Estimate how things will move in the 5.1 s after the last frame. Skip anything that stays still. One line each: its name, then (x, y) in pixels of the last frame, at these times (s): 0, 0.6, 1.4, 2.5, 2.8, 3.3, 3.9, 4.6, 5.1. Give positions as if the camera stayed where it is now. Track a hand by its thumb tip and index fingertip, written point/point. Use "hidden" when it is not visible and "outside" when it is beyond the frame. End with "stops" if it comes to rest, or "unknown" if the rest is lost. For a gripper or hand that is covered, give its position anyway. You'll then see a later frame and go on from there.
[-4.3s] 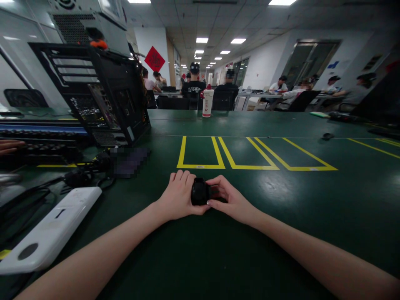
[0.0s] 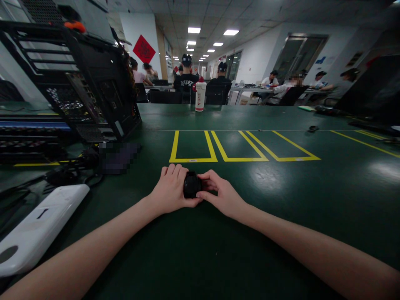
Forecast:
right hand: (204, 196)/(202, 181) (206, 194)/(202, 180) (206, 192)/(203, 181) (205, 194)/(202, 180) (206, 188)/(203, 179) (206, 192)/(202, 181) stops

